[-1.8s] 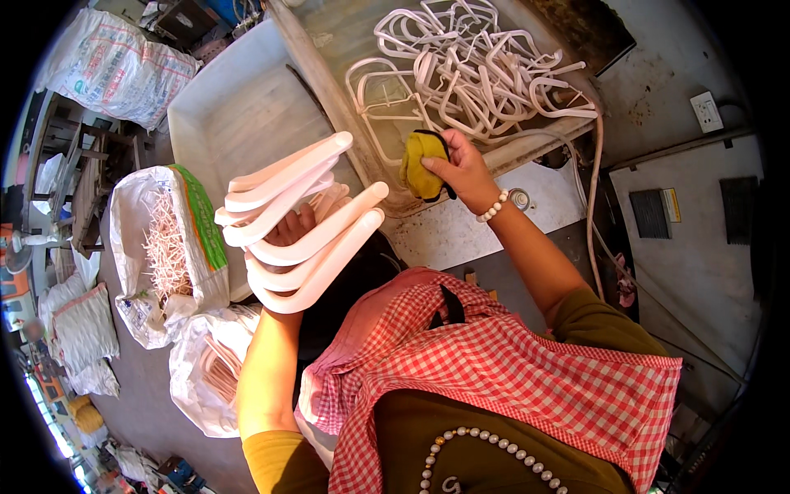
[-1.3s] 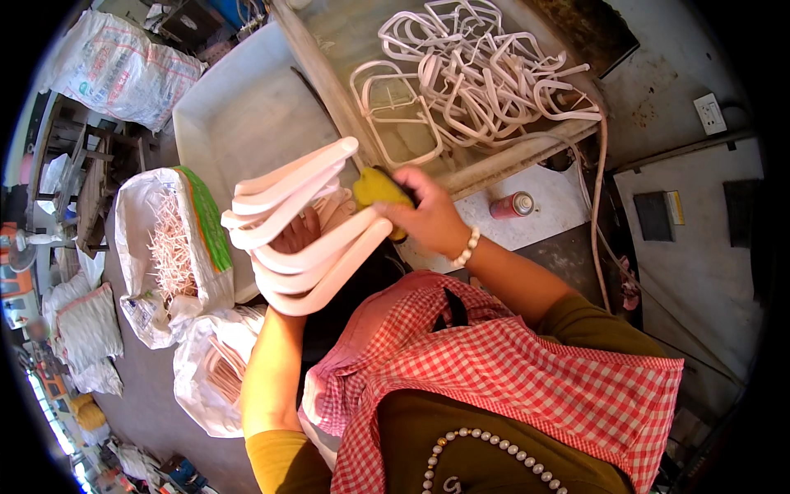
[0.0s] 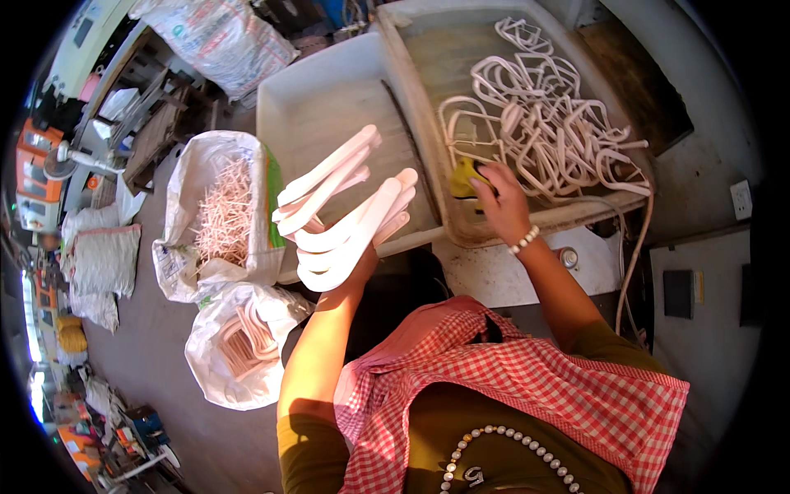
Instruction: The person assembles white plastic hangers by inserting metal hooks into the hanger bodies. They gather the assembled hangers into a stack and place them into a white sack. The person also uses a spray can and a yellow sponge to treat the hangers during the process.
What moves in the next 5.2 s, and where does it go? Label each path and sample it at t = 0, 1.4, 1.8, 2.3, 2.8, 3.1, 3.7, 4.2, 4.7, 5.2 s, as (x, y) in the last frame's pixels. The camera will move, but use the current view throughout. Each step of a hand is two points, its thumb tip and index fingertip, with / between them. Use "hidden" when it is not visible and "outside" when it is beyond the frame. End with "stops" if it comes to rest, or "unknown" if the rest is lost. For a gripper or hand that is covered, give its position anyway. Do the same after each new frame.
yellow and black cloth: (469, 178) hidden hidden hidden hidden hidden (419, 286) (419, 286) (419, 286) hidden
stack of pale pink plastic hangers: (343, 210) (234, 269) (250, 275) (251, 280) (246, 273) (243, 280) (225, 313) (216, 316) (197, 362) (242, 386)
left hand: (368, 228)/(368, 199) (291, 261)/(275, 241) (258, 276)/(263, 257) (257, 279)/(257, 265) (237, 285)/(242, 273) (254, 280)/(252, 265) (200, 323)/(212, 308) (176, 366)/(203, 311) (188, 414)/(175, 360) (247, 383)/(257, 360)
right hand: (474, 185)/(478, 173) (336, 253)/(333, 220) (284, 302)/(265, 255) (264, 297)/(251, 274) (255, 217)/(252, 218) (246, 279)/(246, 272) (353, 228)/(342, 225) (258, 284)/(253, 290) (229, 325)/(217, 342) (234, 380)/(238, 378)

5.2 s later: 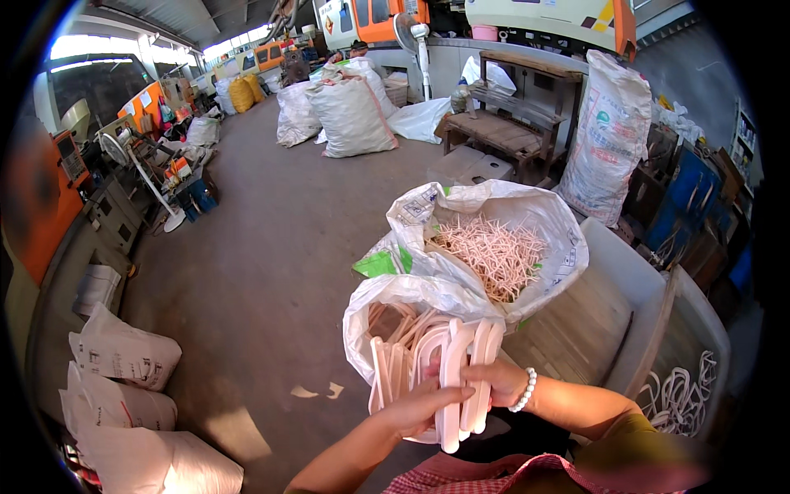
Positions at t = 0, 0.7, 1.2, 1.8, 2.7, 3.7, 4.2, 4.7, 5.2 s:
stack of pale pink plastic hangers: (442, 377) (453, 341) (450, 336) (424, 331) (380, 308) (373, 314) (390, 304) (422, 346) (422, 346)
white woven sack: (401, 327) (401, 327) (401, 327) (419, 341) (386, 325) (368, 324) stops
left hand: (471, 388)/(477, 379) (488, 375)/(479, 382) (442, 354)/(436, 338) (343, 317)/(345, 319) (335, 300)/(324, 293) (343, 284)/(323, 266) (412, 308)/(384, 299) (367, 295)/(358, 287) (421, 337)/(413, 323)
right hand: (463, 371)/(437, 365) (462, 356)/(457, 340) (457, 366)/(450, 340) (435, 393)/(419, 362) (383, 352)/(377, 330) (389, 337)/(377, 330) (431, 348)/(434, 343) (435, 369)/(439, 367) (639, 400)/(641, 400)

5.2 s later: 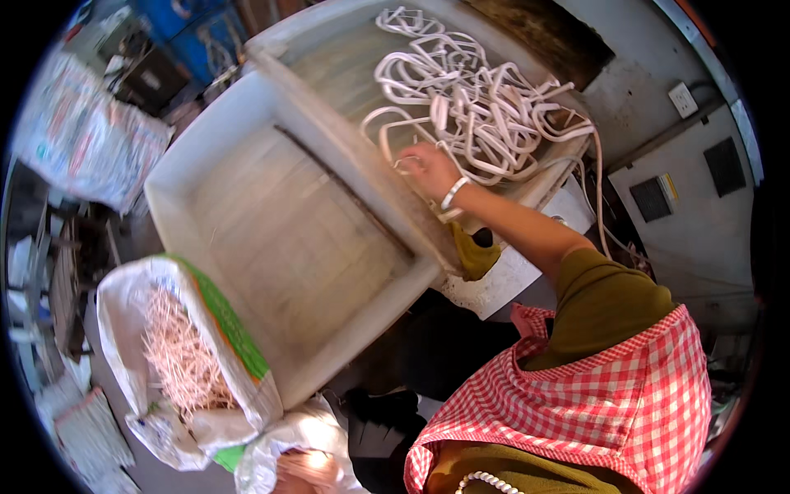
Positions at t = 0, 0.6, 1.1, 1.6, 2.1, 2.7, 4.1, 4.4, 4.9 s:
tangled bunch of pink hangers: (451, 123) (425, 134) (414, 121) (435, 66) (327, 176) (360, 222) stops
tangled bunch of pink hangers: hidden hidden hidden hidden (437, 68) (415, 82) (315, 146) (426, 120) (426, 120)
left hand: (298, 466)/(284, 468) (273, 441)/(263, 446) (334, 357)/(319, 353) (341, 351)/(328, 346) (361, 338)/(348, 334) (351, 366)/(340, 363) (267, 320)/(246, 313) (290, 350)/(280, 354) (392, 203)/(341, 170)
right hand: (407, 167)/(407, 159) (410, 158)/(425, 135) (412, 123)/(414, 125) (408, 68)/(404, 63) (300, 290)/(275, 264) (394, 92)/(417, 83) (240, 217)/(229, 208) (332, 164)/(323, 149) (442, 154)/(452, 143)

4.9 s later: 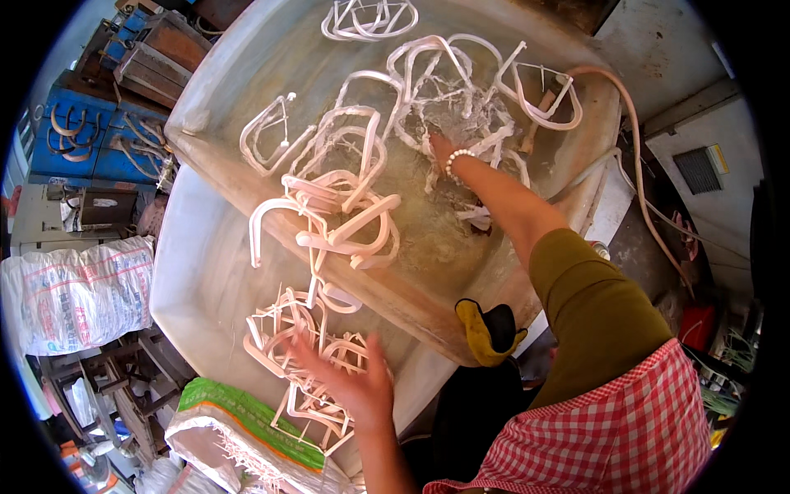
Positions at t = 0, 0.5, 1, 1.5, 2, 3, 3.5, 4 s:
tangled bunch of pink hangers: (333, 204) (318, 216) (268, 264) (268, 352) (327, 340) stops
pink hanger pair on sprue: hidden hidden hidden (340, 183) (340, 183) (235, 298) (302, 399) (302, 399)
small bunch of pink hangers: (369, 19) (369, 19) (369, 19) (369, 19) (369, 19) (369, 19) (369, 19) (360, 78)
left hand: (364, 344)/(290, 344) (349, 255)/(270, 258) (256, 340)/(212, 335) (298, 484)/(291, 469) (321, 460)/(297, 469) (358, 445)/(340, 437) (377, 441)/(360, 431) (384, 438)/(368, 429)
right hand: (418, 164)/(425, 143) (363, 214)/(353, 197) (312, 282)/(279, 240) (332, 451)/(315, 438) (369, 133)/(391, 124) (241, 281)/(247, 266) (380, 206)/(364, 199) (357, 150)/(351, 113)

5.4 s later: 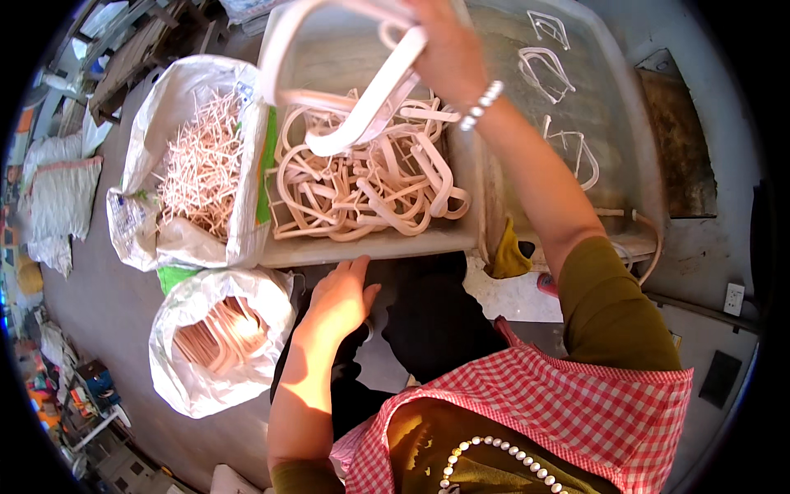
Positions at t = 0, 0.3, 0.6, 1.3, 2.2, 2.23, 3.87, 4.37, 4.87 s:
small bunch of pink hangers: (346, 74) (357, 130) (358, 126) hidden hidden hidden hidden hidden hidden
bundle of pink U-shaped hangers: hidden hidden (416, 187) (423, 136) (366, 172) (361, 166) (386, 195) (363, 185) (362, 199)
left hand: (376, 287)/(363, 258) (354, 294)/(340, 266) (350, 288)/(336, 260) (365, 265)/(351, 246) (265, 183)/(281, 189) (249, 188)/(272, 190) (360, 245)/(355, 235) (390, 250)/(383, 242) (412, 243)/(412, 226)
right hand: (411, 43)/(411, 11) (405, 121)/(397, 103) (403, 220)/(411, 202) (420, 136)/(419, 136) (436, 134)/(432, 143) (442, 120)/(437, 130) (454, 179)/(459, 179) (343, 191)/(351, 194) (347, 204)/(346, 192)

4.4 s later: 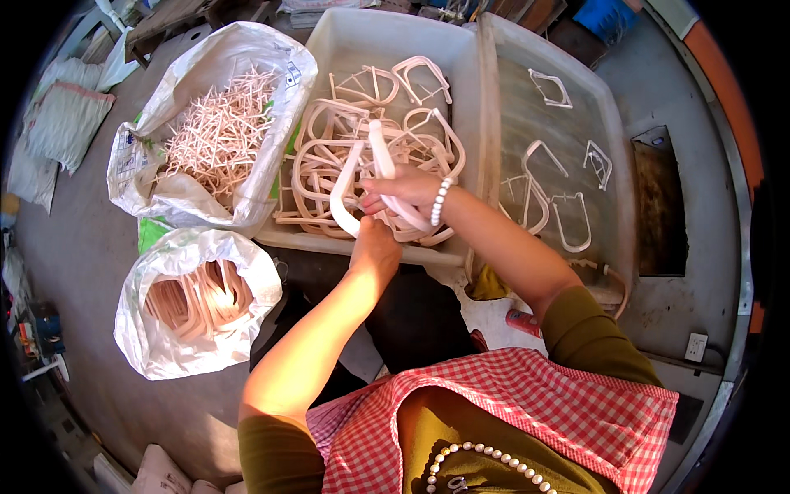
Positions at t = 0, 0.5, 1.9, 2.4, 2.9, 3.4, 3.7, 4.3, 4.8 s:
bundle of pink U-shaped hangers: (377, 185) (374, 197) (314, 195) (314, 201) (324, 192) (382, 205) (380, 219) (339, 213) (289, 212)
pink hanger pair on sprue: hidden hidden (426, 206) (451, 150) (425, 161) (345, 172) (341, 169) (314, 181) hidden
left hand: (385, 251)/(379, 244) (409, 247)/(411, 232) (280, 186)/(296, 161) (304, 183)/(321, 176) (308, 168)/(341, 172) (407, 226)/(400, 209) (396, 259)/(395, 237) (352, 278)/(357, 263) (298, 205)/(295, 202)
right hand: (363, 183)/(366, 190) (362, 196)/(361, 187) (413, 240)/(406, 235) (467, 135)/(462, 139) (480, 125)/(462, 131) (368, 171)/(375, 123) (377, 145)/(380, 153) (358, 90)/(374, 117) (297, 139)/(303, 149)

